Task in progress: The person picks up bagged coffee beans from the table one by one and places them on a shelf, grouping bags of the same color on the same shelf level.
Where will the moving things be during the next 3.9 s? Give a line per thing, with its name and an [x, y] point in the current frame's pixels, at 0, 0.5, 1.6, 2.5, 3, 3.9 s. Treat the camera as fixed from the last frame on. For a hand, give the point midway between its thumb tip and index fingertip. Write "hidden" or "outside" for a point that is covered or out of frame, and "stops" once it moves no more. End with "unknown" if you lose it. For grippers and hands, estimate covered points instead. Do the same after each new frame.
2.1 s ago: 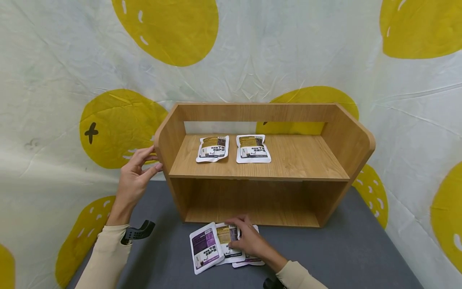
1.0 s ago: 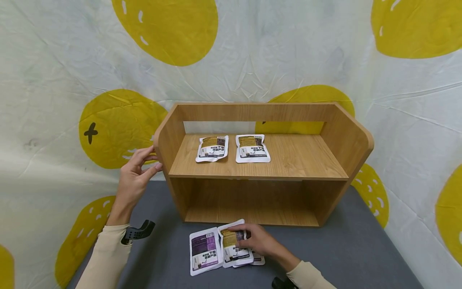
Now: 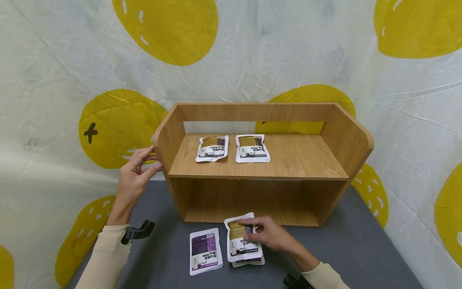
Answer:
yellow and white coffee bag: [243, 238] [246, 234] [255, 222] [266, 203] [279, 178] [289, 155]
right hand: [245, 232] [250, 229] [260, 217] [273, 198] [288, 171] [299, 149]

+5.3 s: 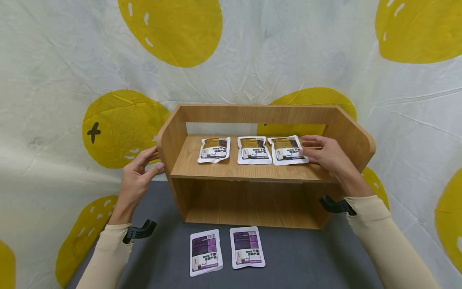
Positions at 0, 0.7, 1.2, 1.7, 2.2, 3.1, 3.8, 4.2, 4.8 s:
right hand: [305, 144] [300, 155] [288, 173] [275, 195] [261, 221] [257, 236] [252, 241] [250, 245] [252, 248]

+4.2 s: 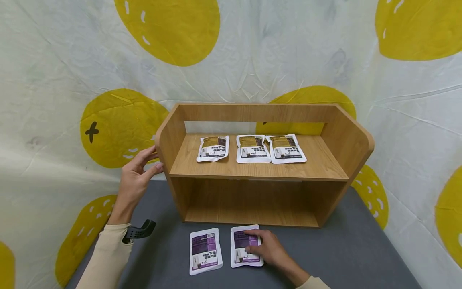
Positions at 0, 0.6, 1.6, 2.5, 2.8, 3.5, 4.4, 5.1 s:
purple and white coffee bag: [247, 246] [244, 245] [232, 229] [220, 222] [217, 223] [214, 220] [213, 211] [213, 205]
right hand: [249, 243] [252, 246] [243, 233] [231, 227] [228, 227] [226, 230] [224, 227] [223, 221]

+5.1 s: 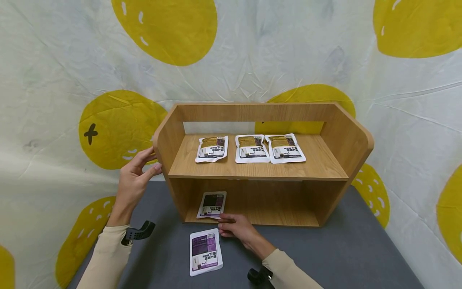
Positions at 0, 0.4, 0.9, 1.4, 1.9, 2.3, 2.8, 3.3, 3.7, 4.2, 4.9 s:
purple and white coffee bag: [206, 251] [206, 251] [206, 251] [206, 252] [207, 251] [209, 252] [208, 253] [213, 254] [217, 248] [226, 238] [238, 225]
right hand: [223, 222] [223, 222] [222, 235] [218, 240] [211, 249] [214, 251] [219, 253] [223, 253] [229, 249] [238, 241] [253, 229]

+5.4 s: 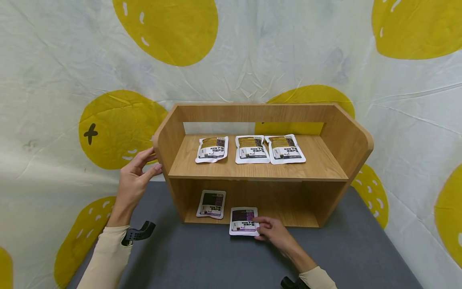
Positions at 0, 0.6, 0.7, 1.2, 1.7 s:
purple and white coffee bag: [244, 222] [244, 220] [244, 220] [243, 217] [245, 210]

